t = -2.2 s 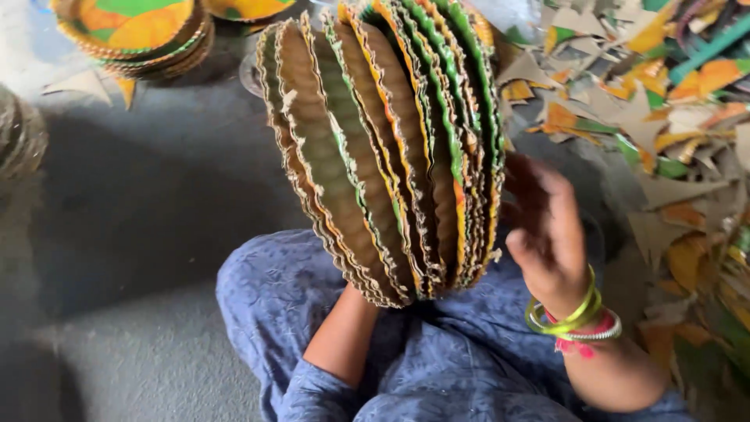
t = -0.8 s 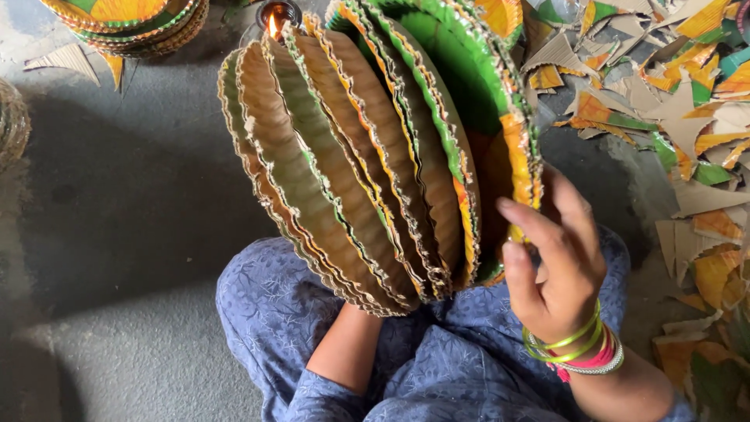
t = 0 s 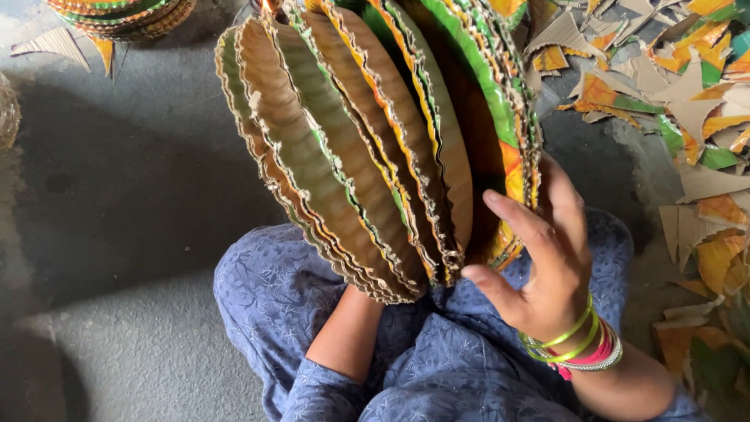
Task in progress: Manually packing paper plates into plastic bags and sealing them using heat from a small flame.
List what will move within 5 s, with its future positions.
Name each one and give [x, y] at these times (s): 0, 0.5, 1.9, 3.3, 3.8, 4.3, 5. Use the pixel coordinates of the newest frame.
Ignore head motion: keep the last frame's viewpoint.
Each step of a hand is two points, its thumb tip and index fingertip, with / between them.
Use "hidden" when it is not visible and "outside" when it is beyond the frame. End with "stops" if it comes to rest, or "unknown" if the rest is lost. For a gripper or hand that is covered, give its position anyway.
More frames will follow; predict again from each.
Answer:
stack of green and yellow paper plates: [377, 141] [374, 141] [422, 135] [433, 137] [436, 130] [528, 254] [584, 330]
left hand: [374, 227]/[396, 219] [378, 227]/[400, 218] [392, 196]/[407, 195] [381, 189]/[414, 181] [382, 193]/[397, 184] [470, 297]/[475, 278] [440, 66]/[442, 55]
right hand: [472, 252]/[497, 190] [493, 242]/[482, 206] [470, 244]/[504, 199] [466, 244]/[492, 194] [522, 241]/[554, 191] unknown

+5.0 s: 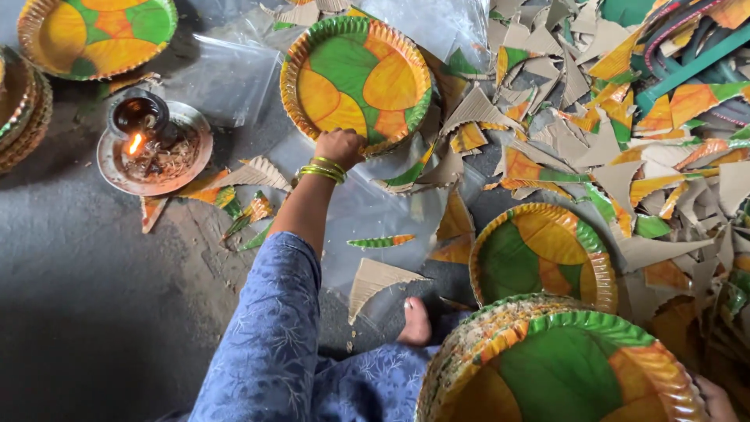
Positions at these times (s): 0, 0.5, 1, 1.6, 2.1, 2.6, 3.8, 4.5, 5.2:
stack of green and yellow paper plates: [562, 381] [567, 393] outside [729, 370] outside outside outside outside outside
single green and yellow paper plate: [356, 82] [359, 79] [350, 119] outside hidden hidden hidden hidden hidden
clear plastic bag: [375, 234] [375, 234] [375, 234] [375, 234] [375, 234] [375, 234] [382, 248] [395, 372] [373, 356]
triangular brown cardboard scrap: [375, 282] [375, 282] [375, 282] [375, 282] [417, 264] [489, 226] [591, 301] stops
left hand: [363, 158]/[364, 146] [357, 127]/[365, 120] [400, 117]/[407, 107] outside [407, 290]/[407, 251] [447, 234]/[431, 221] [352, 223]/[352, 212] [437, 240]/[425, 229] [369, 243]/[366, 238]
right hand: [692, 368]/[672, 363] [702, 387]/[691, 372] outside outside outside/[640, 419] outside/[571, 413] outside/[571, 417] [446, 288]/[463, 236] [425, 223]/[416, 215]

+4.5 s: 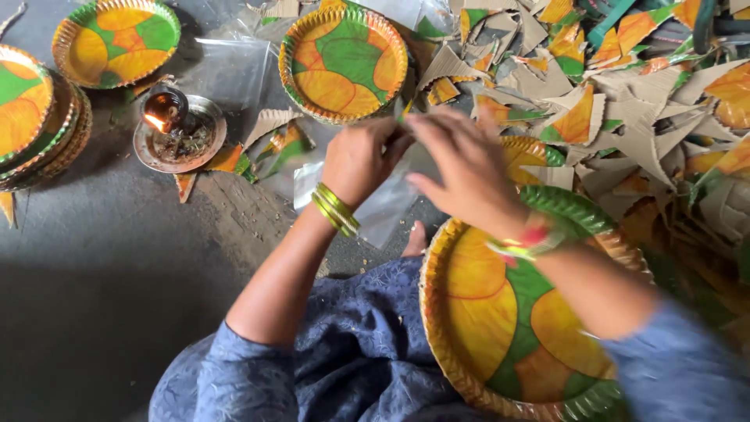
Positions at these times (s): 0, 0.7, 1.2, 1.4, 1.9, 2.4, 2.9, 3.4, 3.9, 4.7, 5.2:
clear plastic bag: [369, 193] [356, 211] [330, 186] [309, 208] [316, 225] [324, 231] [320, 267] [310, 281] [288, 267] [290, 257] [290, 287]
left hand: [408, 140]/[398, 135] [354, 156]/[351, 153] [338, 205]/[339, 203] [353, 211]/[343, 214] [352, 211]/[356, 218] [315, 199]/[325, 203] [322, 194]/[314, 190] [336, 206]/[312, 208] [288, 179]/[252, 138] [249, 215]/[202, 180] [335, 210]/[323, 207]
right hand: [418, 174]/[422, 120] [399, 133]/[390, 127] [397, 167]/[389, 166] [385, 188]/[371, 176] [374, 219]/[373, 213] [381, 229]/[378, 233] [358, 206]/[351, 176] [353, 192]/[340, 178] [319, 248]/[296, 205] [348, 150]/[359, 148] [357, 181]/[360, 164]

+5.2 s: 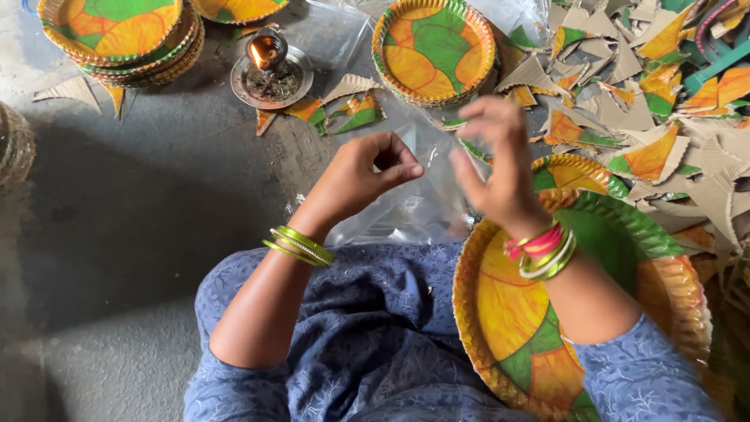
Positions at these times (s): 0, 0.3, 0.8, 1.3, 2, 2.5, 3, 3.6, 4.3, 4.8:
stack of green and yellow paper plates: [580, 311] [580, 311] [580, 311] [580, 311] [557, 294] [571, 288] [580, 301] [401, 144] [159, 209] [167, 211]
clear plastic bag: [404, 193] [395, 191] [411, 163] [503, 128] [573, 186] [568, 206] [566, 244] [402, 139] [177, 217] [181, 219]
left hand: [418, 172]/[406, 169] [372, 123]/[377, 140] [402, 36]/[404, 44] [421, 75]/[414, 78] [473, 188]/[500, 207] [461, 243]/[451, 244] [464, 367]/[458, 346] [245, 108]/[217, 131] [164, 332]/[163, 331] [125, 315]/[147, 313]
right hand: [451, 148]/[462, 131] [442, 181]/[447, 185] [461, 174]/[460, 147] [684, 110]/[680, 109] [685, 278]/[658, 274] [698, 301]/[676, 290] [682, 319]/[670, 311] [571, 44]/[574, 61] [292, 174]/[288, 171] [277, 172]/[282, 165]

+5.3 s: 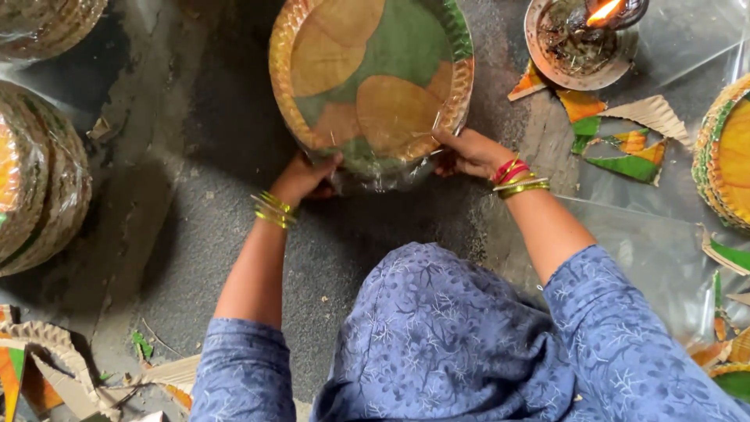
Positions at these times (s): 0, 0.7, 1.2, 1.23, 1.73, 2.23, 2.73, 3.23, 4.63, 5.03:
stack of green and yellow paper plates: [371, 73] [371, 84] [371, 95] [371, 96] [374, 86] [438, 90] [404, 97] outside [471, 105] [477, 83]
clear plastic bag: [373, 88] [372, 95] [371, 99] [371, 100] [374, 86] [404, 94] [404, 99] outside [470, 109] [476, 86]
left hand: [330, 149]/[315, 143] [279, 116]/[274, 122] [323, 187]/[313, 179] [317, 184]/[307, 179] [275, 131]/[273, 126] [238, 7]/[231, 26] outside/[222, 18] outside [421, 13]/[416, 32] outside/[427, 5]
right hand: [435, 133]/[429, 142] [433, 164]/[429, 157] [443, 179]/[438, 168] [445, 179]/[440, 166] [498, 124]/[499, 113] outside outside outside [555, 41]/[562, 36] [558, 19]/[576, 27]

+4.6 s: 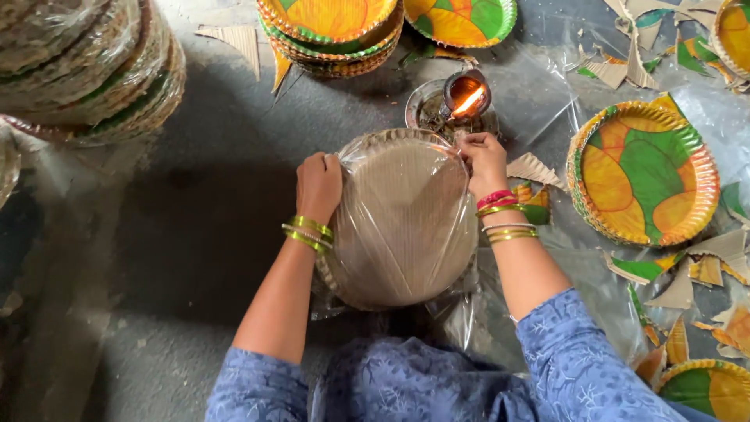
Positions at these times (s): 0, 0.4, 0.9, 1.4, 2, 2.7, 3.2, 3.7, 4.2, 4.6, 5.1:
stack of green and yellow paper plates: [398, 219] [402, 191] [395, 197] [407, 261] [413, 286] [389, 241] [391, 213] [383, 225] [343, 257] [296, 211] [292, 214]
clear plastic bag: [398, 223] [402, 194] [395, 199] [407, 261] [413, 286] [386, 241] [388, 215] [381, 222] [343, 254] [297, 217] [293, 219]
left hand: [328, 154]/[330, 166] [341, 117]/[339, 131] [319, 131]/[320, 147] [339, 184]/[342, 199] [351, 221]/[345, 215] [310, 247]/[314, 241] [327, 215]/[323, 208] [284, 209]/[308, 212] [225, 226]/[238, 235] [344, 292]/[329, 280] [223, 266]/[181, 266]
right hand: [463, 143]/[468, 137] [461, 120]/[478, 124] [468, 125]/[484, 122] [445, 170]/[454, 170] [388, 233]/[372, 216] [453, 160]/[452, 159] [456, 136]/[456, 138] [454, 146]/[459, 150] [438, 186]/[439, 189] [394, 229]/[396, 215] [383, 218]/[391, 188]

